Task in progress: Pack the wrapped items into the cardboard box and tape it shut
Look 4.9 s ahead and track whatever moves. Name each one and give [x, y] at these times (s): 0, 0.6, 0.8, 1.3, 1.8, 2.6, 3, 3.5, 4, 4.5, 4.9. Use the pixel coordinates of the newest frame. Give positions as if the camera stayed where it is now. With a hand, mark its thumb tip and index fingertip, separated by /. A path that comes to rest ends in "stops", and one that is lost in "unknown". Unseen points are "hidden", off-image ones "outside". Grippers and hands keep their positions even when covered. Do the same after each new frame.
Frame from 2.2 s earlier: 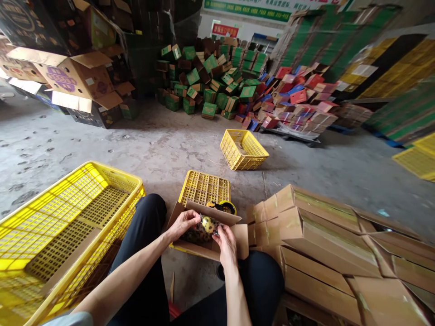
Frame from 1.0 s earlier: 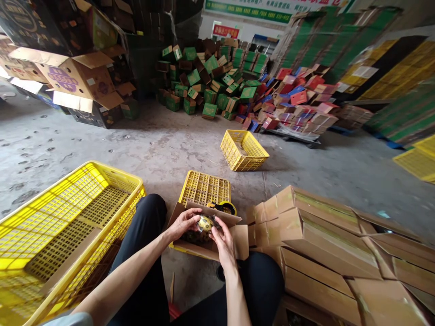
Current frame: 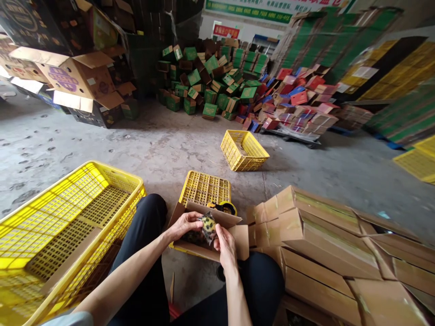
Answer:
left hand: [203, 224]/[204, 218] [203, 222]/[201, 223] [202, 220]/[200, 224] [199, 214]/[201, 222] [203, 231]/[208, 217] [202, 219]/[198, 225] [202, 220]/[205, 220] [200, 215]/[200, 220] [200, 218]/[204, 210] [204, 229]/[208, 215] [202, 218]/[207, 222]
right hand: [217, 223]/[213, 233] [218, 222]/[213, 233] [218, 222]/[213, 232] [220, 223]/[213, 232] [220, 224]/[213, 237] [216, 225]/[211, 225] [217, 225]/[212, 227] [211, 228]/[213, 218] [214, 227]/[216, 219] [216, 224]/[214, 226] [215, 226]/[216, 218]

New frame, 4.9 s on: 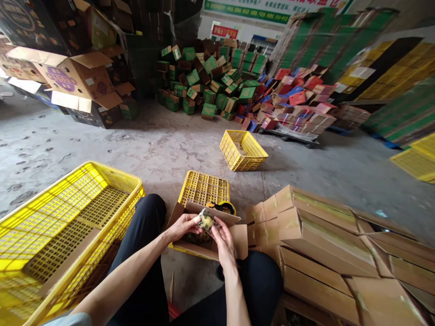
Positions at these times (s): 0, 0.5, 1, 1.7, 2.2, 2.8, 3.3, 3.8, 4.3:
left hand: [201, 218]/[206, 222] [200, 217]/[204, 212] [202, 226]/[205, 215] [201, 218]/[201, 224] [202, 223]/[206, 214] [199, 215]/[199, 221] [202, 223]/[204, 212] [200, 217]/[198, 223] [202, 222]/[202, 220]

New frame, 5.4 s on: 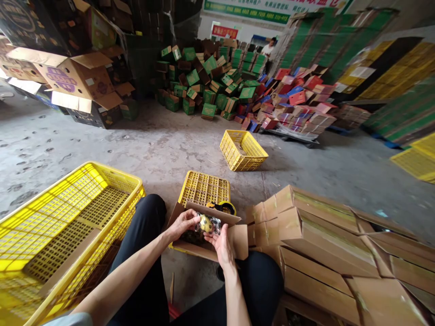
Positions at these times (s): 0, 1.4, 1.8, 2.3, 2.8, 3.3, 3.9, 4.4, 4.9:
left hand: [201, 218]/[196, 219] [200, 216]/[198, 221] [202, 221]/[205, 219] [204, 226]/[205, 227] [202, 223]/[203, 218] [202, 225]/[205, 216] [201, 224]/[202, 216] [202, 223]/[204, 219] [201, 221]/[200, 221]
right hand: [225, 223]/[210, 225] [214, 225]/[211, 224] [217, 224]/[213, 222] [219, 224]/[216, 221] [217, 224]/[214, 222] [219, 225]/[216, 220] [221, 223]/[214, 217] [215, 225]/[212, 220] [217, 224]/[215, 217]

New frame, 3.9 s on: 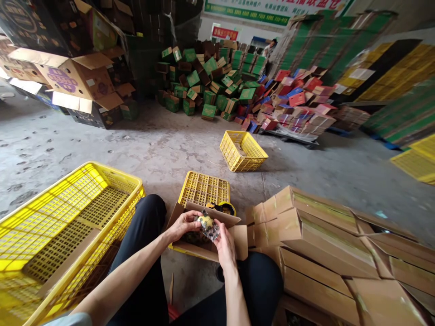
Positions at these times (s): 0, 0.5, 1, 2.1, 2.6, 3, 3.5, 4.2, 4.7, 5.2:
right hand: [220, 223]/[214, 218] [215, 226]/[212, 220] [217, 225]/[215, 217] [213, 227]/[212, 220] [213, 228]/[215, 220] [214, 226]/[216, 216] [214, 226]/[217, 215] [214, 228]/[218, 214] stops

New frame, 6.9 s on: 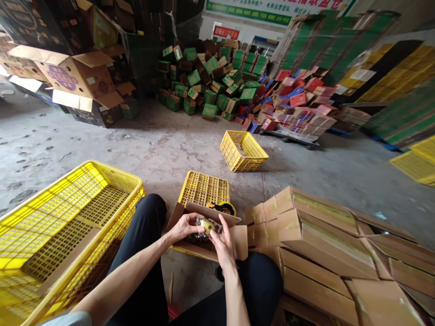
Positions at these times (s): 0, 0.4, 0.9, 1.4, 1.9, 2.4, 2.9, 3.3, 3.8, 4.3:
yellow item in black-patterned plastic wrapper: [208, 226] [208, 227] [217, 227] [224, 234] [218, 239] stops
left hand: [204, 230]/[204, 220] [205, 233]/[204, 221] [202, 225]/[203, 214] [201, 222]/[202, 215] [199, 219]/[200, 212] [185, 204]/[185, 201] [180, 212]/[178, 206] [181, 214]/[182, 207] [174, 199]/[181, 205] [172, 197]/[183, 206]
right hand: [212, 228]/[219, 213] [215, 226]/[219, 214] [225, 227]/[224, 224] [234, 232]/[233, 232] [240, 232]/[240, 232] [254, 240]/[257, 238] [243, 240]/[242, 239] [242, 239]/[241, 236] [244, 242]/[242, 236] unknown

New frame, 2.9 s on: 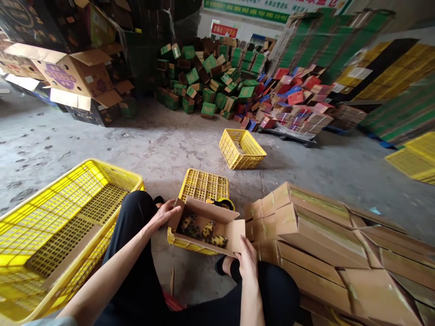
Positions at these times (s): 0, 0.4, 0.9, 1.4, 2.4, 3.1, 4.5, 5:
left hand: [181, 207]/[179, 202] [182, 209]/[183, 203] [175, 194]/[182, 201] [173, 192]/[184, 202] [184, 198]/[190, 210] [186, 200]/[190, 210] [192, 212]/[192, 216] [189, 214]/[193, 214]

